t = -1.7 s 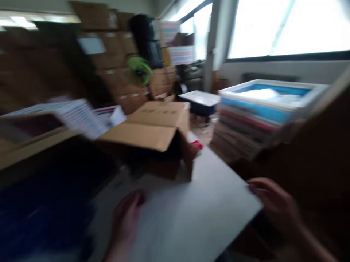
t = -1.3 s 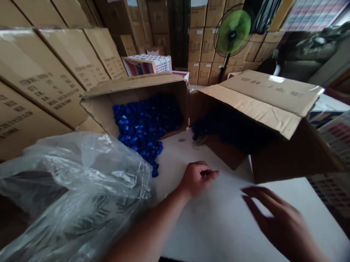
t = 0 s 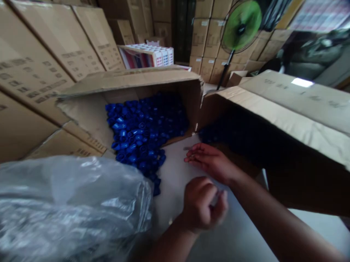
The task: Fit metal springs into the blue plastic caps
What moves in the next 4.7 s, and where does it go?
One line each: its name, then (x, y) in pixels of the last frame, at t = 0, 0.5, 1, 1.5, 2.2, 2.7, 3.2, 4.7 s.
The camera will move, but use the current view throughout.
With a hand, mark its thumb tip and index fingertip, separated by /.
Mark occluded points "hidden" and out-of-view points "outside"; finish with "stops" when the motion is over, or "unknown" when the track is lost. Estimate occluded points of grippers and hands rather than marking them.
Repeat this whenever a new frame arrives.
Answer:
blue plastic cap: hidden hidden hidden hidden (216, 175) (215, 174) hidden (214, 168)
left hand: (221, 193)/(217, 199) (212, 174)/(211, 169) (224, 179)/(218, 174) (215, 178)/(214, 176) (222, 180)/(218, 169) (217, 178)/(214, 169) unknown
right hand: (195, 157)/(191, 151) (216, 170)/(210, 167) (233, 150)/(224, 148) (212, 143)/(214, 144) (228, 168)/(221, 159) (157, 171)/(156, 170) (187, 160)/(186, 157) (227, 170)/(220, 156)

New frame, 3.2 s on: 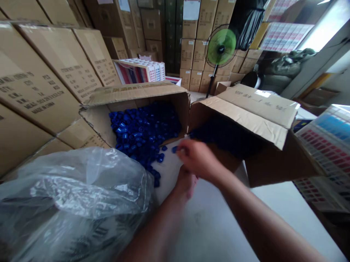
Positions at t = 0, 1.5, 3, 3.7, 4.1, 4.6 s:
blue plastic cap: (175, 150) hidden (223, 150) (217, 153) (215, 156) (213, 158)
right hand: (180, 154)/(180, 153) (211, 158)/(206, 149) (227, 151)/(219, 144) (221, 152)/(213, 149) (220, 156)/(210, 153) (218, 155)/(210, 157)

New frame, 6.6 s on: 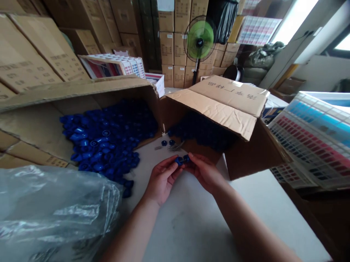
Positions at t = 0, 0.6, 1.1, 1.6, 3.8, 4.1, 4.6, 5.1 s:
blue plastic cap: (179, 161) (182, 164) (180, 165) (212, 175) hidden (252, 194) stops
blue plastic cap: (186, 159) (184, 164) (182, 165) (216, 174) hidden (256, 195) stops
blue plastic cap: hidden hidden hidden hidden hidden (174, 161) (159, 160) (165, 156)
left hand: (178, 164)/(177, 156) (181, 167)/(180, 159) (181, 168)/(181, 161) (191, 177)/(190, 172) (185, 170)/(184, 165) (175, 162)/(175, 156) (157, 165)/(158, 153) (163, 159)/(162, 151)
right hand: (190, 155)/(185, 159) (186, 161)/(182, 162) (184, 166)/(180, 163) (210, 179)/(207, 173) (180, 135)/(185, 141) (177, 161)/(178, 166) (159, 200)/(163, 185) (194, 162)/(194, 159)

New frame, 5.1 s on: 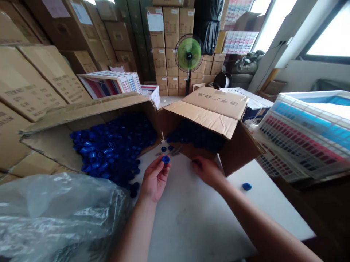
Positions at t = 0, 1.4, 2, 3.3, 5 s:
blue plastic cap: (166, 159) (188, 177) (182, 174) (183, 174) (186, 178)
blue plastic cap: hidden hidden hidden (189, 169) (189, 177)
left hand: (164, 162)/(162, 155) (188, 180)/(185, 172) (180, 179)/(179, 170) (181, 178)/(180, 170) (187, 180)/(186, 174)
right hand: (192, 164)/(192, 161) (193, 177)/(189, 168) (204, 157)/(201, 148) (193, 169)/(186, 165) (191, 179)/(185, 173)

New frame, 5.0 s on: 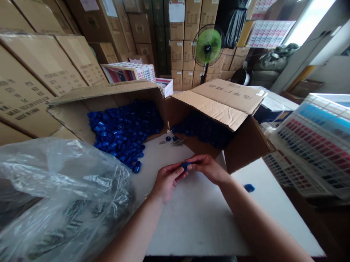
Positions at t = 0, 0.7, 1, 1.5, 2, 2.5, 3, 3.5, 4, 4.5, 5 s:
blue plastic cap: (184, 167) (231, 188) (260, 190) stops
blue plastic cap: (187, 166) (234, 189) (264, 191) (261, 191) stops
blue plastic cap: (168, 139) (168, 139) (168, 139) (168, 139) (176, 144) (189, 168) (182, 169) (179, 167) (175, 172) stops
tangled bunch of metal springs: (179, 142) (179, 142) (179, 142) (179, 142) (179, 142) (179, 142) (176, 143) (179, 160) (180, 165) (179, 163) (185, 150)
left hand: (185, 169)/(185, 163) (192, 174)/(191, 171) (191, 174)/(192, 174) (191, 174)/(191, 178) (177, 165)/(181, 163) (185, 168)/(186, 164) (181, 170)/(182, 164) (179, 162)/(179, 163) (177, 162)/(176, 167) (174, 160)/(179, 162) (176, 164)/(177, 164)
right hand: (189, 168)/(184, 163) (233, 193)/(231, 185) (259, 194)/(261, 183) (178, 147)/(179, 147) (177, 147)/(177, 146) (188, 152)/(186, 152) (180, 146)/(180, 145) (187, 166)/(183, 162) (189, 168)/(187, 166) (191, 157)/(187, 158) (189, 155)/(186, 157)

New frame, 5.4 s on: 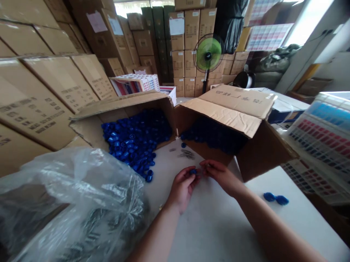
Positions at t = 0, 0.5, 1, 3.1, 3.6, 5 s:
blue plastic cap: (193, 172) (196, 173) (197, 173) (189, 181) (199, 175) (201, 175)
blue plastic cap: hidden hidden hidden (154, 167) (204, 156) (202, 167)
left hand: (197, 175)/(194, 168) (196, 176)/(194, 166) (201, 178)/(194, 167) (201, 180)/(196, 171) (203, 179)/(192, 165) (204, 178)/(192, 164)
right hand: (206, 168)/(201, 166) (202, 170)/(199, 165) (203, 169)/(198, 163) (156, 173)/(152, 167) (205, 161)/(202, 153) (203, 164)/(200, 164)

